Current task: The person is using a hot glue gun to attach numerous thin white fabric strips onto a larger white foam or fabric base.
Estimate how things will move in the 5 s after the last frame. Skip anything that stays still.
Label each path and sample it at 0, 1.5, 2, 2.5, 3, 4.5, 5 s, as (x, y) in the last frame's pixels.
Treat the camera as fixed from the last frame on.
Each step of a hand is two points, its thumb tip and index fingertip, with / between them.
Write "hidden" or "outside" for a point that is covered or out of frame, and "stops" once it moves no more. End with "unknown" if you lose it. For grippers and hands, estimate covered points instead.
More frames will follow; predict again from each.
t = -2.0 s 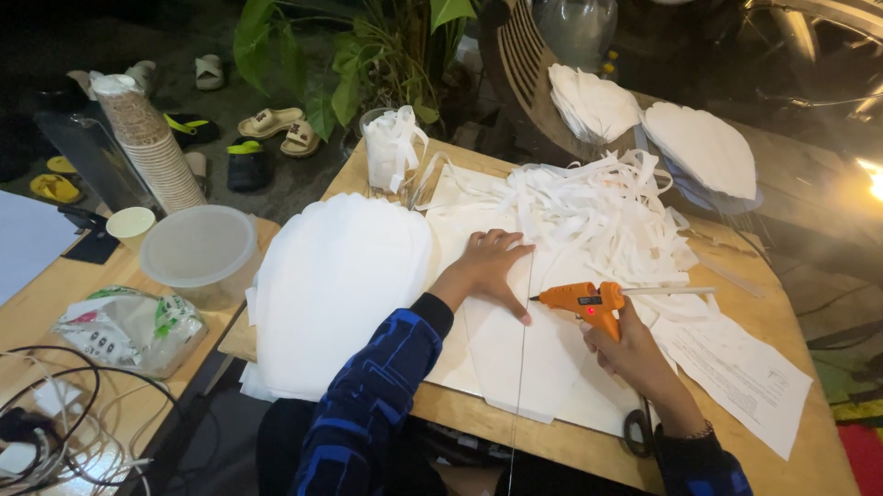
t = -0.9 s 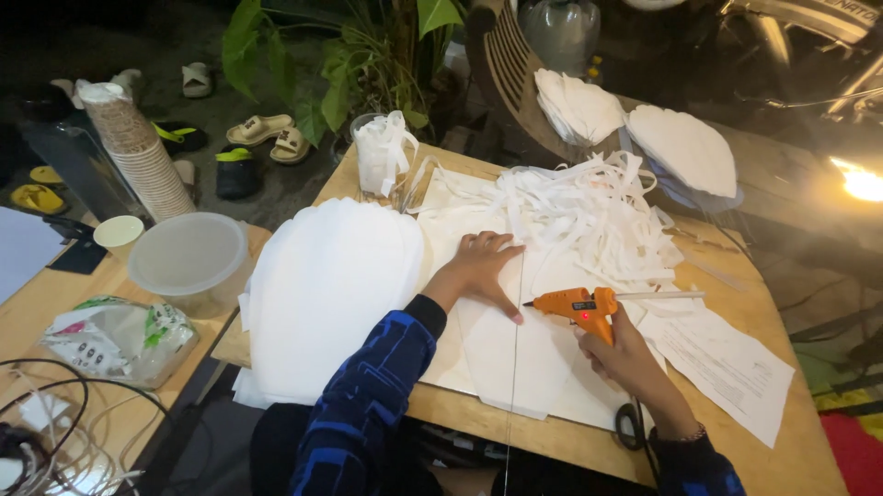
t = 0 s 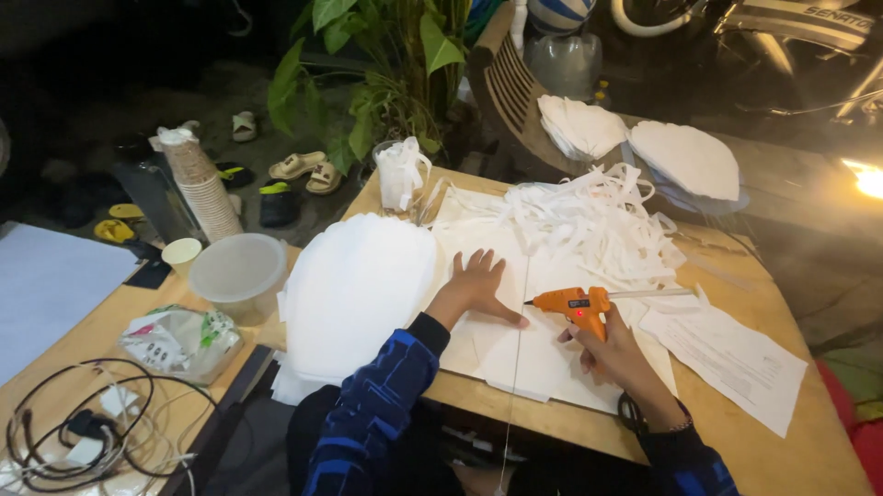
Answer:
orange hot glue gun: (577, 303) (574, 306) (574, 310) (574, 314) (574, 316) (586, 321) (579, 326)
left hand: (526, 323)/(503, 263) (525, 328)/(499, 268) (526, 330)/(500, 268) (527, 334)/(501, 268) (529, 335)/(502, 268) (530, 341)/(500, 271) (526, 344)/(494, 278)
right hand: (575, 326)/(586, 305) (575, 336)/(585, 317) (575, 337)/(588, 319) (578, 343)/(588, 325) (579, 348)/(588, 330) (585, 346)/(598, 325) (578, 353)/(591, 330)

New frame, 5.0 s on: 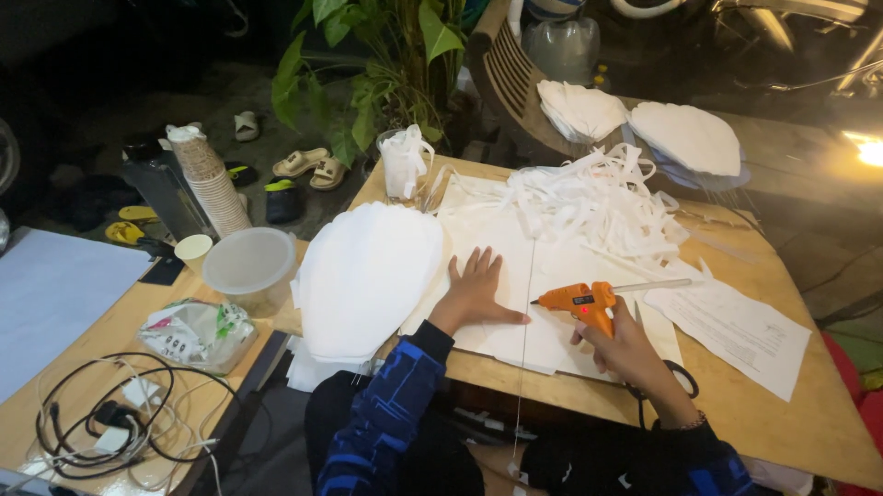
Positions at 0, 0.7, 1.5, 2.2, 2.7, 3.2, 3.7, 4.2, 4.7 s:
orange hot glue gun: (582, 299) (578, 299) (573, 303) (582, 306) (573, 307) (572, 311) (573, 317) (574, 320) (583, 324)
left hand: (532, 319)/(498, 259) (530, 318)/(497, 259) (531, 318)/(499, 259) (527, 328)/(492, 272) (528, 334)/(490, 276) (530, 334)/(491, 275) (530, 335)/(491, 277) (526, 336)/(489, 273) (523, 340)/(491, 275)
right hand: (583, 324)/(594, 303) (582, 331)/(591, 306) (579, 333)/(588, 312) (586, 339)/(596, 316) (578, 340)/(586, 320) (572, 345)/(588, 320) (574, 354)/(590, 326) (576, 348)/(590, 323) (583, 351)/(601, 323)

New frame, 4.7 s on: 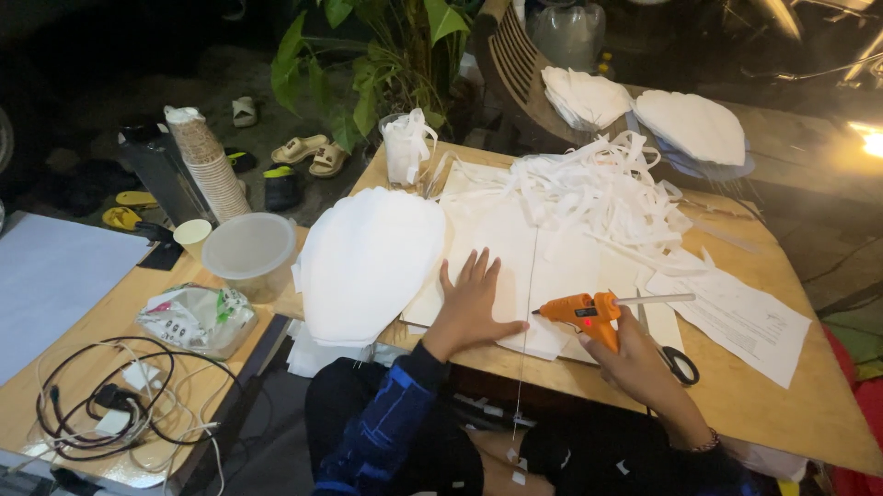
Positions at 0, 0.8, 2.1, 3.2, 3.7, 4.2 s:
left hand: (525, 326)/(493, 262) (529, 343)/(489, 272) (531, 343)/(489, 270) stops
right hand: (585, 338)/(604, 311) (586, 342)/(609, 313) (581, 341)/(593, 315) (587, 345)/(606, 317) (584, 349)/(603, 325) (586, 357)/(609, 335)

